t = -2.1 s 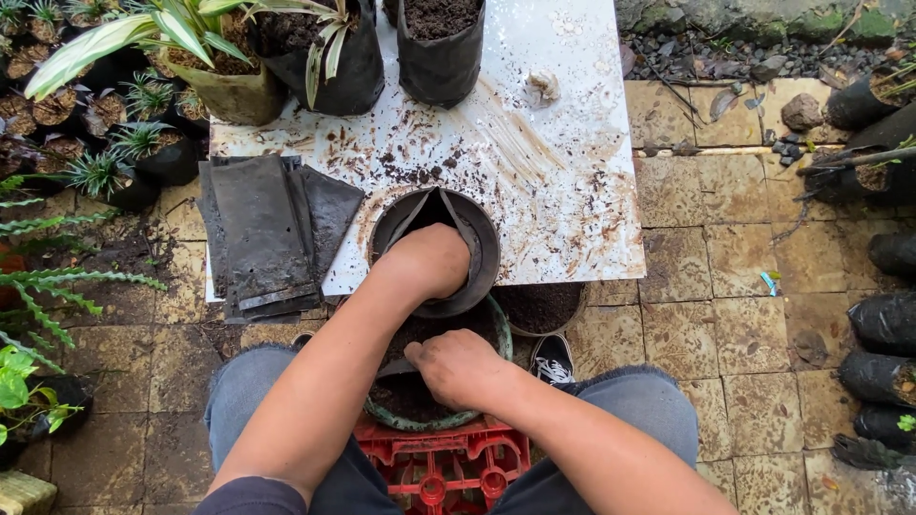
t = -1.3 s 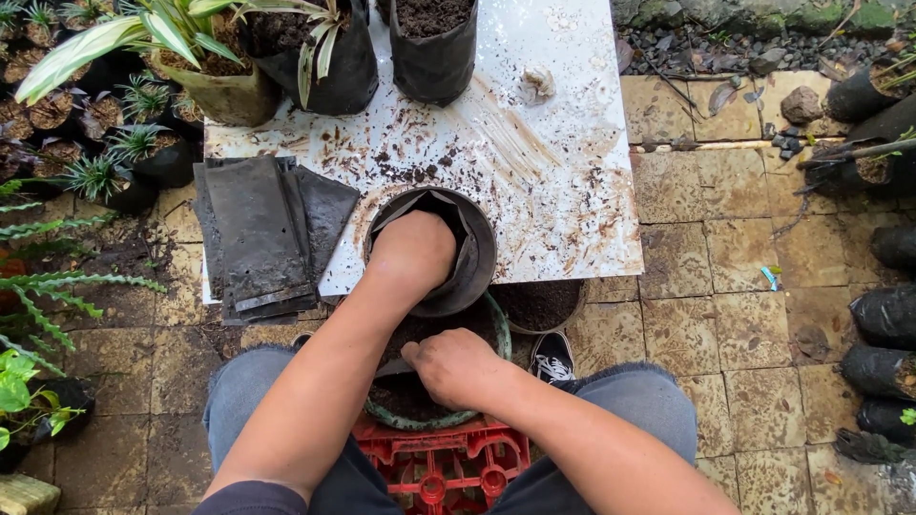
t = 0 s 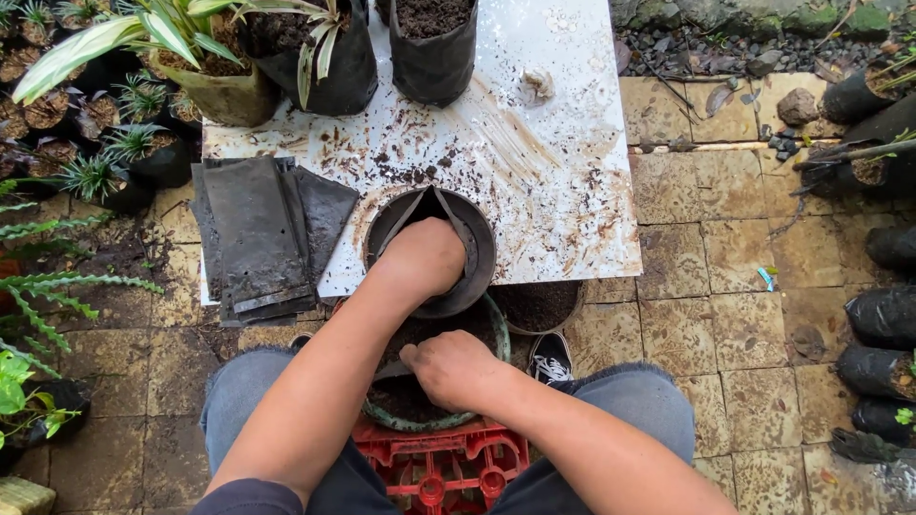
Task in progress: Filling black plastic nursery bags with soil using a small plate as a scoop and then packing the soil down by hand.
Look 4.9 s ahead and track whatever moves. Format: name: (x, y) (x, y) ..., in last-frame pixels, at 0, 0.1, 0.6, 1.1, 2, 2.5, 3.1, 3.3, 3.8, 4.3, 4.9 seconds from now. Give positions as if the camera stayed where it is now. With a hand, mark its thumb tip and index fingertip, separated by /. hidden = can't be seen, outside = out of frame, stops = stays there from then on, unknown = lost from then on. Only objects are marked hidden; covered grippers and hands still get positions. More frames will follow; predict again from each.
left hand: (457, 252)/(445, 270) (455, 249)/(447, 264) (454, 263)/(447, 279) (449, 265)/(449, 274) (451, 261)/(458, 224) (444, 272)/(439, 274) (445, 255)/(435, 253) (439, 248)/(445, 240) (438, 246)/(437, 253) (438, 245)/(441, 246) (442, 238)/(446, 243)

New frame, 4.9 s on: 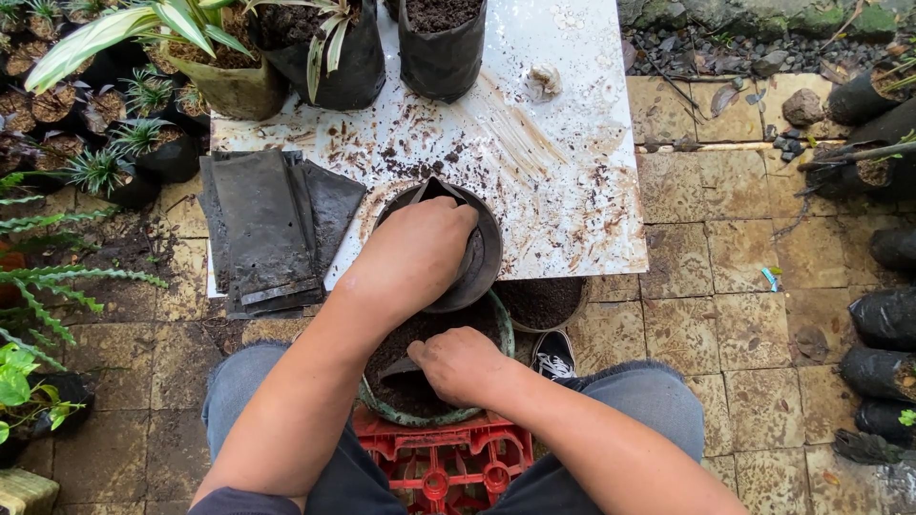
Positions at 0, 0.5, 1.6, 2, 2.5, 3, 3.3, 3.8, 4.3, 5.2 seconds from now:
small dark round plate: (404, 366) (405, 366) (408, 360) (409, 358) (443, 336) (413, 332) (416, 338) (441, 333) (408, 410) (430, 350)
left hand: (451, 233)/(455, 238) (452, 238)/(447, 225) (441, 261)/(433, 286) (415, 210)/(451, 199) (372, 390)/(360, 407) (382, 405)/(365, 416) (404, 402)/(380, 363) (388, 348)/(369, 343) (340, 362)/(337, 372) (361, 367)/(360, 379)
right hand: (434, 363)/(421, 349) (433, 364)/(422, 352) (436, 357)/(428, 345) (440, 354)/(430, 343) (475, 341)/(463, 332) (443, 345)/(422, 323) (451, 345)/(431, 325) (481, 355)/(470, 328) (446, 422)/(433, 397) (465, 365)/(456, 343)

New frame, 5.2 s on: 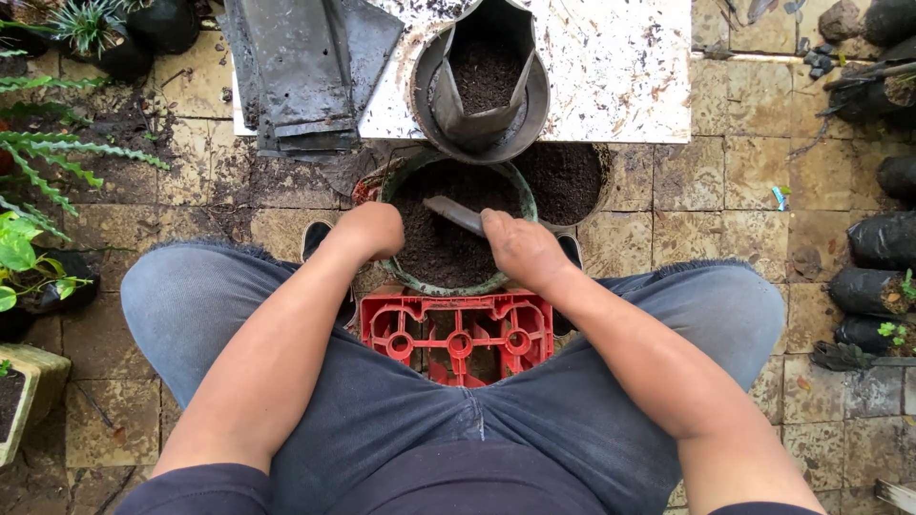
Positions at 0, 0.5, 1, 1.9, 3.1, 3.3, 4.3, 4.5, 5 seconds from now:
small dark round plate: (461, 217) (489, 191) (501, 200) (523, 219) (527, 218) (528, 218) (607, 50) outside (596, 11)
left hand: (387, 238)/(385, 251) (431, 247)/(415, 211) (455, 248)/(448, 221) (443, 247)/(446, 227) (443, 236)/(442, 227) (443, 228)/(440, 227) (496, 186)/(489, 194) (483, 70)/(471, 87) (479, 10)/(464, 2)
right hand: (496, 233)/(487, 212) (513, 224)/(513, 199) (515, 239)/(523, 212) (554, 227)/(563, 220) (554, 220)/(559, 217) (559, 218)/(564, 214) (654, 44)/(658, 22) outside outside

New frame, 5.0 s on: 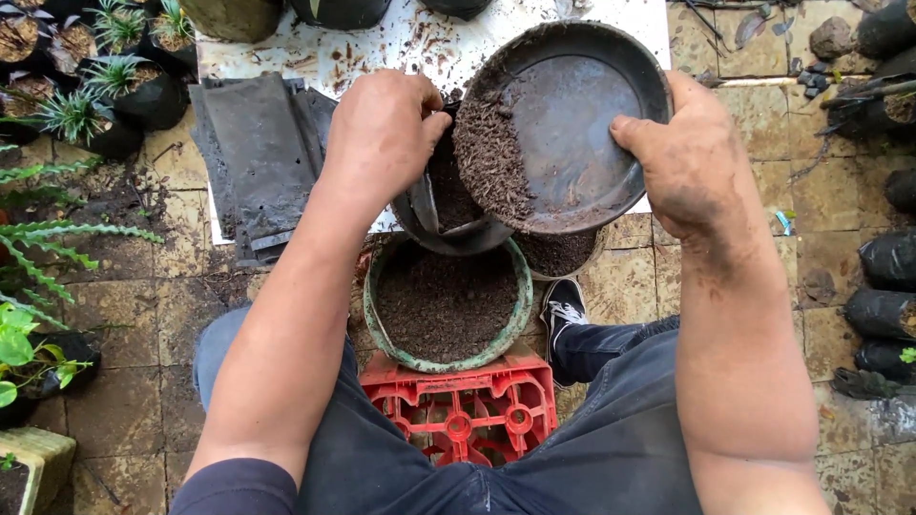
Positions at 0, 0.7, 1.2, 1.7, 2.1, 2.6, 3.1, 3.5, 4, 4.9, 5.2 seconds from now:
small dark round plate: (564, 129) (512, 135) (516, 130) (521, 129) (524, 120) (512, 122) (531, 289) hidden hidden (427, 309) (427, 310)
left hand: (446, 119)/(431, 110) (445, 105)/(440, 116) (447, 106)/(424, 132) (440, 108)/(419, 136) (445, 109)/(416, 139) (439, 109)/(420, 134) (469, 115)/(481, 136) (497, 227)/(446, 178) (509, 237)/(456, 176) (476, 186)/(470, 190) (469, 191)/(472, 195)
right hand: (618, 119)/(614, 93) (579, 135)/(575, 105) (586, 135)/(577, 95) (594, 133)/(583, 106) (586, 124)/(574, 101) (574, 127)/(558, 101) (607, 296)/(558, 253) (475, 303)/(485, 322) (465, 295)/(469, 309) (459, 304)/(451, 302) (461, 303)/(452, 301)

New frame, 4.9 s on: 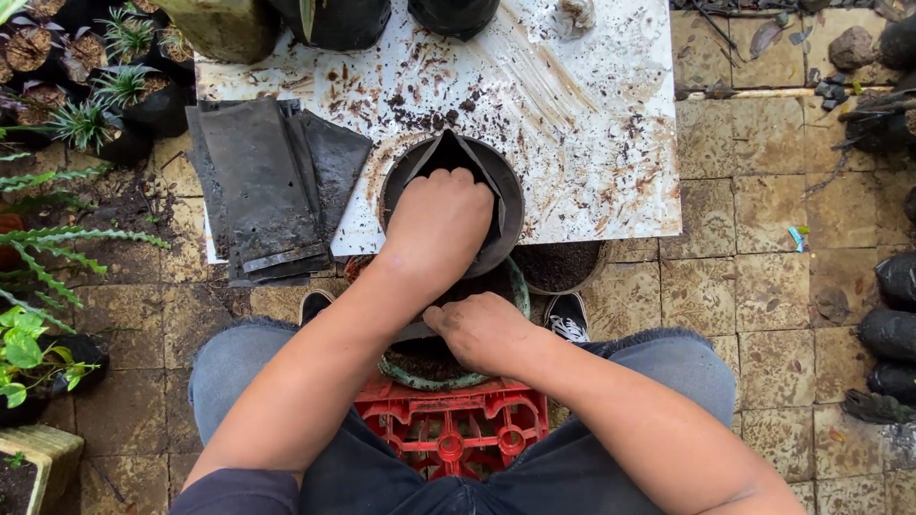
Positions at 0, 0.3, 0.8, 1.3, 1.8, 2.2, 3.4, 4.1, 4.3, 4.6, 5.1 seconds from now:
left hand: (468, 211)/(462, 215) (461, 216)/(463, 220) (457, 207)/(461, 201) (463, 210)/(467, 210) (472, 218)/(479, 211) (473, 217)/(475, 214) (471, 217)/(475, 216) (482, 223)/(489, 210) (482, 221)/(487, 212) (481, 220)/(481, 212) (480, 214)/(478, 213)

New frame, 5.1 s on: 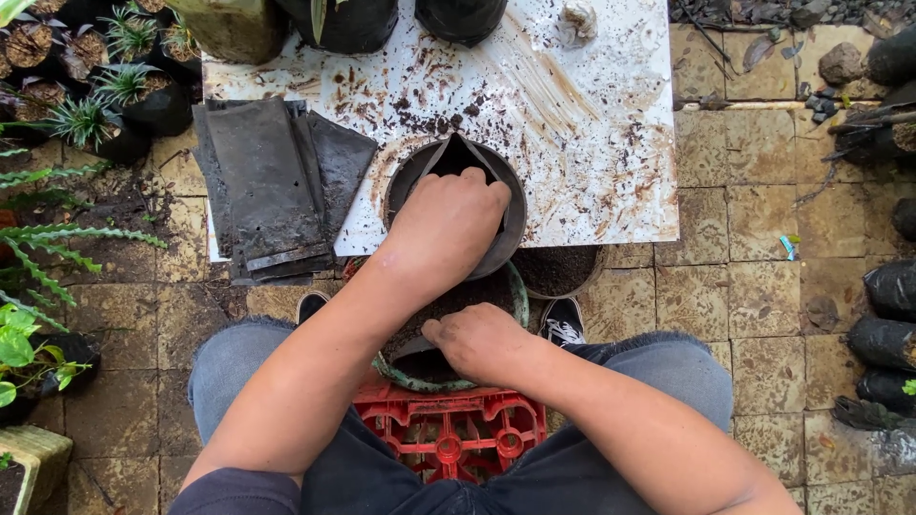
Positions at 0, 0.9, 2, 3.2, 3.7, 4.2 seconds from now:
left hand: (485, 215)/(482, 214) (482, 216)/(483, 210) (476, 216)/(473, 219) (474, 223)/(467, 226) (474, 200)/(471, 194) (477, 235)/(475, 234)

